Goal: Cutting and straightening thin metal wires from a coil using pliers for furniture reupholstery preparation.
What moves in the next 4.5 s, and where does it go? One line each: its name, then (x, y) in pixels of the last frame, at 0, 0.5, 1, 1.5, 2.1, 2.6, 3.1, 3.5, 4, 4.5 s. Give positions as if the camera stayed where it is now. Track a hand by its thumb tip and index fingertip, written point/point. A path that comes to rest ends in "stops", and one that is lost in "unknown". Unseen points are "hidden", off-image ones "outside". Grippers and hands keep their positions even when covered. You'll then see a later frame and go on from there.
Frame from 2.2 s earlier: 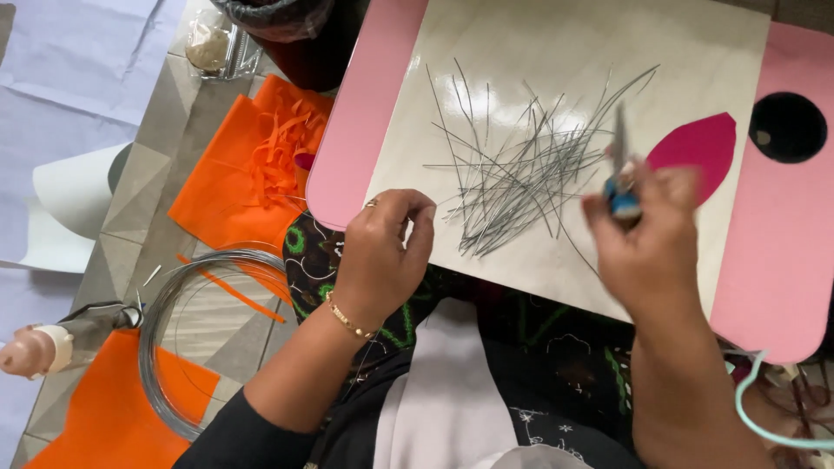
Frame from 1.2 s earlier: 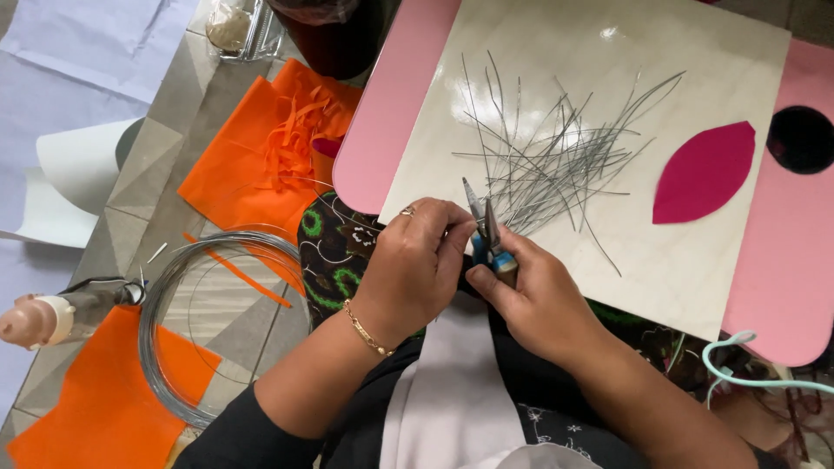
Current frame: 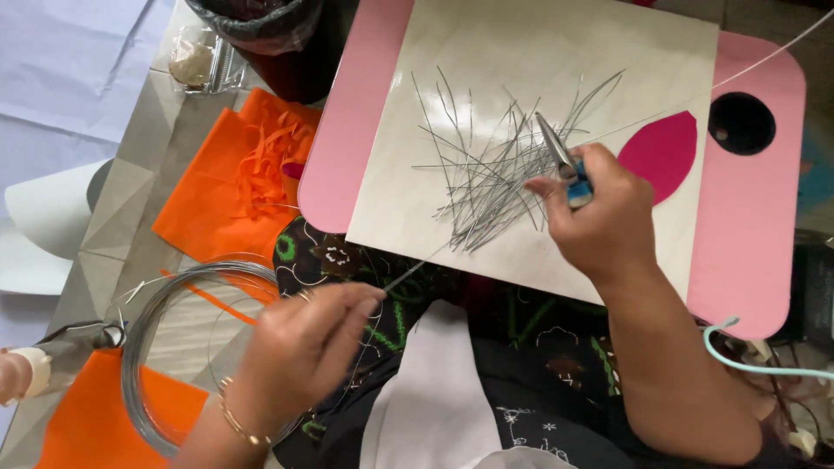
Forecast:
blue-handled needle-nose pliers: (567, 165) (569, 147) (579, 132) (546, 220) (486, 332) (567, 246) (632, 195) (606, 215) (609, 208) (601, 213)
thin metal wire strand: (456, 241) (491, 225) (504, 214) (446, 203) (488, 272) (456, 235) (508, 274) stops
left hand: (366, 312)/(373, 296) (433, 307)/(442, 310) (447, 283)/(464, 291) (421, 250)/(433, 246) (472, 291)/(484, 278) (430, 290)/(439, 268) (457, 335)/(467, 317) (462, 330)/(479, 303) (433, 336)/(475, 298) (438, 335)/(478, 298)
right hand: (551, 181)/(560, 171) (598, 135)/(600, 145) (624, 120)/(616, 129) (539, 241)/(550, 244) (473, 364)/(490, 357) (526, 274)/(515, 233) (569, 206)/(581, 175) (534, 234)/(554, 192) (549, 230)/(553, 184) (543, 229)/(542, 199)

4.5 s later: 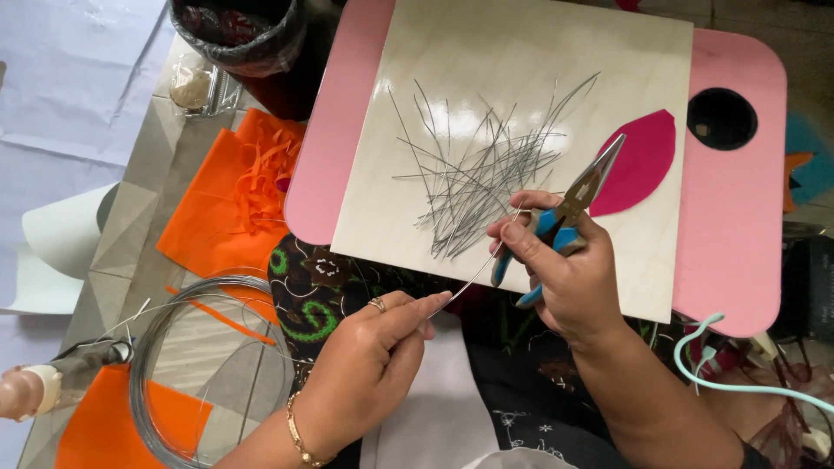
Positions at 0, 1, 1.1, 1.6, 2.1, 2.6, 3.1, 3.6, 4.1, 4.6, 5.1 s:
blue-handled needle-nose pliers: (568, 212) (593, 210) (592, 212) (586, 215) (599, 192) (609, 175) (647, 134) (629, 127) (616, 129) (514, 248) (471, 277)
thin metal wire strand: (474, 276) (481, 263) (480, 262) (481, 262) (485, 256) (487, 247) (492, 221) (482, 215) (481, 199) (421, 202) (426, 240)
left hand: (412, 340)/(450, 302) (408, 334)/(444, 301) (408, 333)/(443, 300) (410, 328)/(444, 296) (410, 319)/(445, 289) (422, 295)/(436, 284) (413, 276)/(420, 274) (402, 263)/(404, 261) (410, 244)/(408, 244) (383, 233)/(385, 231) (409, 251)/(411, 244)
right hand: (512, 231)/(512, 201) (529, 225)/(544, 195) (527, 226)/(543, 198) (521, 228)/(536, 204) (537, 215)/(550, 179) (549, 192)/(566, 165) (589, 150)/(603, 131) (578, 149)/(590, 129) (567, 147)/(584, 130) (480, 275)/(499, 274) (448, 303)/(469, 315)

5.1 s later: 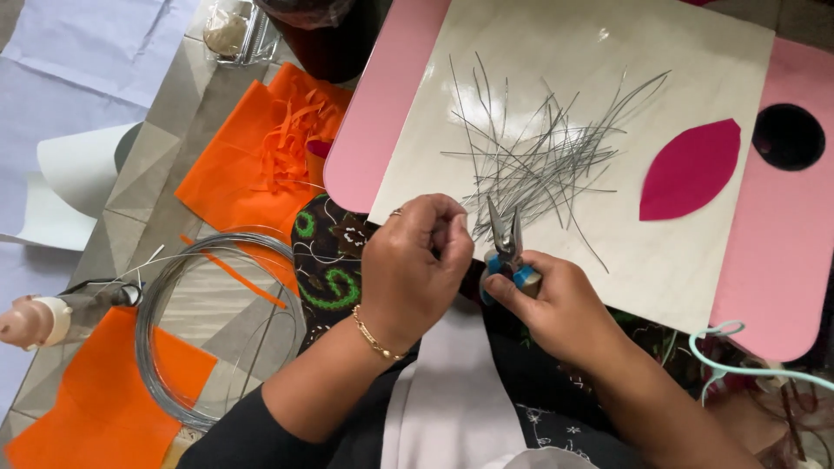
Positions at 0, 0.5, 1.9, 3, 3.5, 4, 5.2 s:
blue-handled needle-nose pliers: (508, 258) (502, 254) (586, 163) (623, 176) (612, 186) (586, 195) (539, 229)
thin metal wire strand: (480, 212) (489, 240) (505, 233) (516, 233) (512, 227) (494, 250) (524, 222)
left hand: (460, 221)/(462, 215) (478, 243)/(478, 238) (439, 311)/(454, 307) (428, 300)/(441, 301) (430, 286)/(439, 272) (426, 303)/(435, 301) (506, 233)/(520, 231)
right hand: (482, 281)/(501, 296) (475, 281)/(488, 282) (600, 158)/(610, 166) (646, 163)/(647, 172) (570, 197)/(592, 204) (545, 227)/(559, 230) (498, 266)/(522, 251)

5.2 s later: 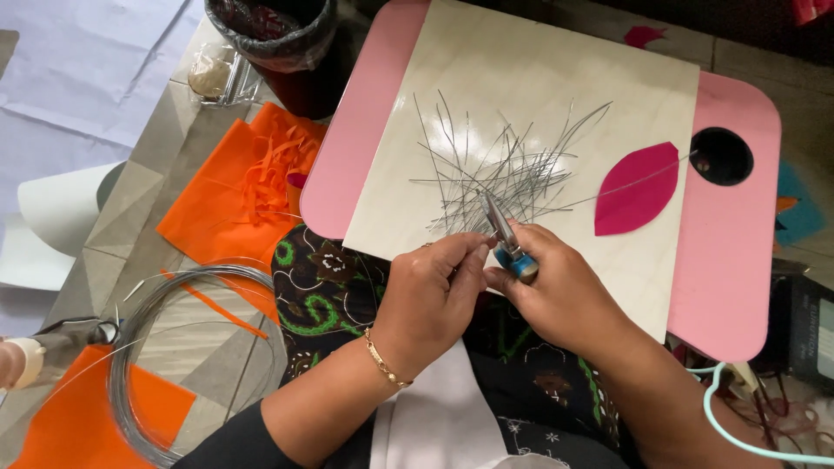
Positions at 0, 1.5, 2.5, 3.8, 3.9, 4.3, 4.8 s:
blue-handled needle-nose pliers: (509, 245) (561, 148) (478, 322) (614, 201) (608, 207) (613, 218) (631, 223)
thin metal wire strand: (494, 238) (501, 225) (481, 293) (505, 260) (505, 259) (513, 255) (516, 261)
left hand: (476, 248)/(490, 246) (428, 289)/(456, 281) (464, 300)/(468, 307) (440, 312)/(465, 292) (442, 312)/(469, 291) (445, 308)/(475, 286) (450, 314)/(480, 294)
right hand: (474, 281)/(495, 266) (591, 147)/(585, 149) (482, 355)/(502, 339) (548, 216)/(571, 207) (541, 222)/(567, 208) (551, 232)/(596, 188) (560, 234)/(604, 179)

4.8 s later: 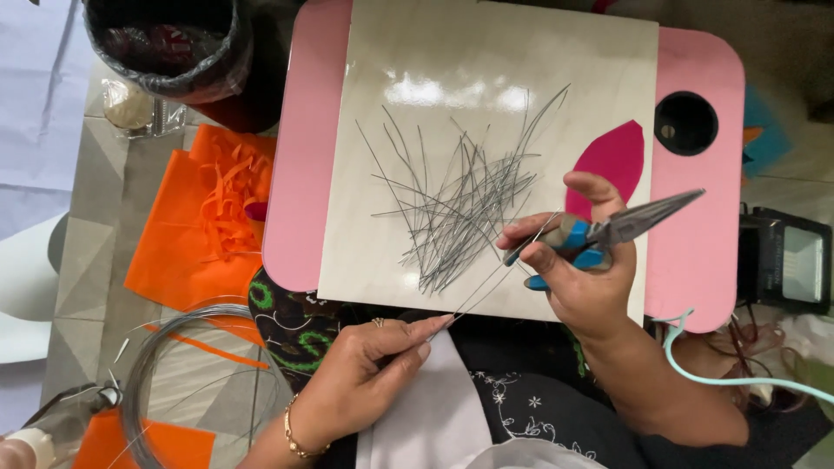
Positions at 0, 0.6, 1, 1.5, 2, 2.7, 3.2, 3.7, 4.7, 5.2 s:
blue-handled needle-nose pliers: (599, 234) (605, 214) (587, 176) (563, 150) (560, 156) (471, 289) (455, 294) (446, 298) (450, 294) (497, 254)
thin metal wire strand: (482, 288) (474, 285) (462, 258) (463, 240) (465, 226) (417, 263) (399, 266) (430, 290) (431, 294) (419, 310)
left hand: (422, 354)/(450, 325) (414, 340)/(422, 323) (402, 312)/(405, 304) (404, 278)/(407, 272) (401, 274)/(402, 275) (389, 277)/(397, 280) (380, 277)/(387, 281) (415, 300)/(420, 298) (413, 301)/(417, 303) (363, 363)/(376, 344)
right hand: (525, 255)/(567, 181) (533, 227)/(569, 174) (529, 195)/(556, 158) (519, 170)/(543, 140) (532, 173)/(545, 151) (451, 316)/(459, 307) (433, 324)/(451, 319) (414, 320)/(428, 311) (429, 323)/(458, 315) (468, 277)/(483, 268)

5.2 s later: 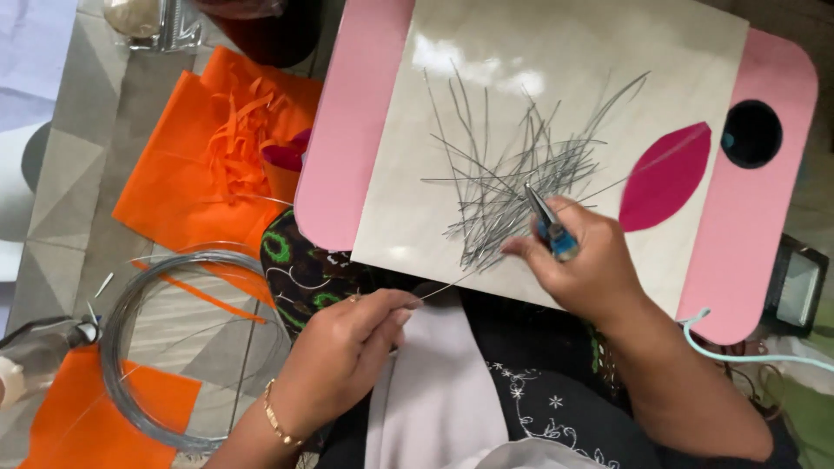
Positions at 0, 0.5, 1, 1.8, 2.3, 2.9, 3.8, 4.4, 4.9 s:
blue-handled needle-nose pliers: (553, 228) (566, 189) (535, 308) (455, 329) (475, 307) (614, 187) (649, 178) (665, 170) (668, 175)
thin metal wire strand: (463, 276) (496, 244) (460, 245) (461, 273) (438, 242) (488, 249) (499, 244) (504, 247) (502, 240)
left hand: (399, 324)/(415, 306) (434, 318)/(457, 316) (426, 281)/(446, 268) (444, 298)/(448, 284) (417, 282)/(426, 265) (435, 310)/(451, 291) (424, 311)/(445, 271) (406, 313)/(446, 269) (418, 282)/(427, 278)
right hand: (514, 248)/(535, 241) (586, 173)/(592, 178) (515, 336)/(523, 329) (446, 369)/(425, 328) (466, 336)/(461, 321) (542, 209)/(565, 176) (566, 203)/(600, 159) (586, 199)/(618, 157) (604, 201)/(627, 170)

